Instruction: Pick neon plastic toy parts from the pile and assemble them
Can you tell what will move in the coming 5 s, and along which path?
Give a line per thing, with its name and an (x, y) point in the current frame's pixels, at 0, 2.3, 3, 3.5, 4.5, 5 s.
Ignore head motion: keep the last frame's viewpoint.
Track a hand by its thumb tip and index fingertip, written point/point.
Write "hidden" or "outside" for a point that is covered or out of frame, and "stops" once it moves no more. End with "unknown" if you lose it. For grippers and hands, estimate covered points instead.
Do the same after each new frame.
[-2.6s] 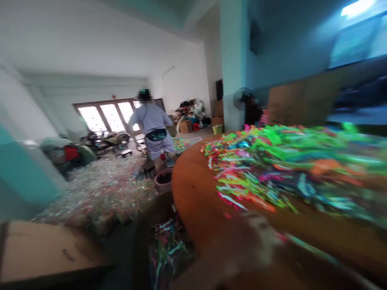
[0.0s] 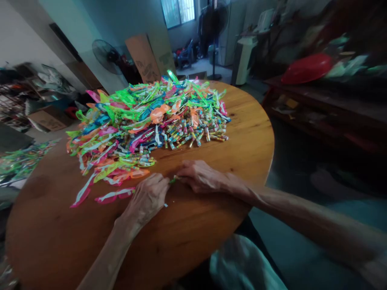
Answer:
pink plastic toy glasses: (115, 196) (164, 189) (174, 180) (175, 178) (173, 182) (117, 232)
small yellow light tube: hidden (180, 170) (180, 173) (180, 175) (159, 199) (144, 217)
left hand: (166, 184)/(168, 189) (162, 187)/(161, 196) (171, 181)/(170, 189) (171, 181)/(168, 190) (177, 185)/(176, 176) (121, 233)/(129, 237)

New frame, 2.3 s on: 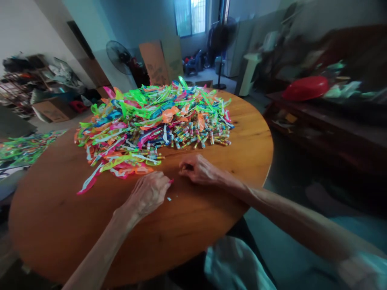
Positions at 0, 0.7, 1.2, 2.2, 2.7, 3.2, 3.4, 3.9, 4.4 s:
pink plastic toy glasses: (171, 182) (180, 175) (181, 173) (179, 177) (128, 214) hidden hidden hidden hidden
small yellow light tube: (184, 168) (184, 170) (184, 172) (164, 192) (149, 206) hidden hidden hidden hidden
small silver-tipped light tube: hidden hidden hidden hidden hidden hidden hidden (138, 192) (133, 185)
left hand: (167, 182)/(165, 190) (175, 177)/(174, 184) (175, 177)/(172, 185) (181, 181)/(180, 172) (128, 217)/(135, 223) unknown

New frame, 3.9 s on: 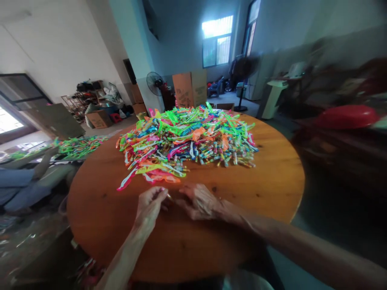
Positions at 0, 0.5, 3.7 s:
small silver-tipped light tube: (168, 196) (164, 189) hidden
right hand: (179, 200)/(183, 199) (183, 188)/(181, 187) unknown

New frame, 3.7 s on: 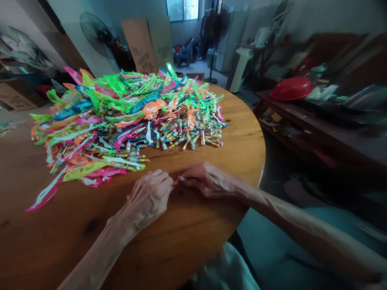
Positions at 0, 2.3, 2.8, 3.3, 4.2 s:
pink plastic toy glasses: (45, 194) (53, 176) (54, 207) (86, 201) (147, 190)

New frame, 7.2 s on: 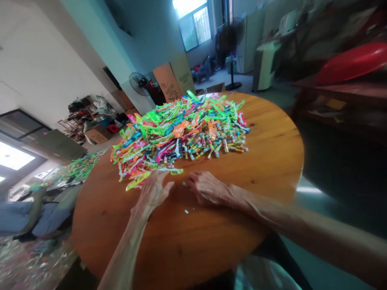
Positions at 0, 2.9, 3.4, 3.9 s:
yellow-green plastic toy glasses: (166, 170) (188, 178) (109, 207) hidden
small patterned light tube: (186, 184) hidden (163, 198) hidden
left hand: (172, 182)/(171, 177) (183, 180)/(184, 188) (128, 198)/(132, 198) unknown
right hand: (196, 191)/(191, 188) (199, 180)/(194, 183) (188, 178)/(193, 182) (168, 204)/(171, 201)

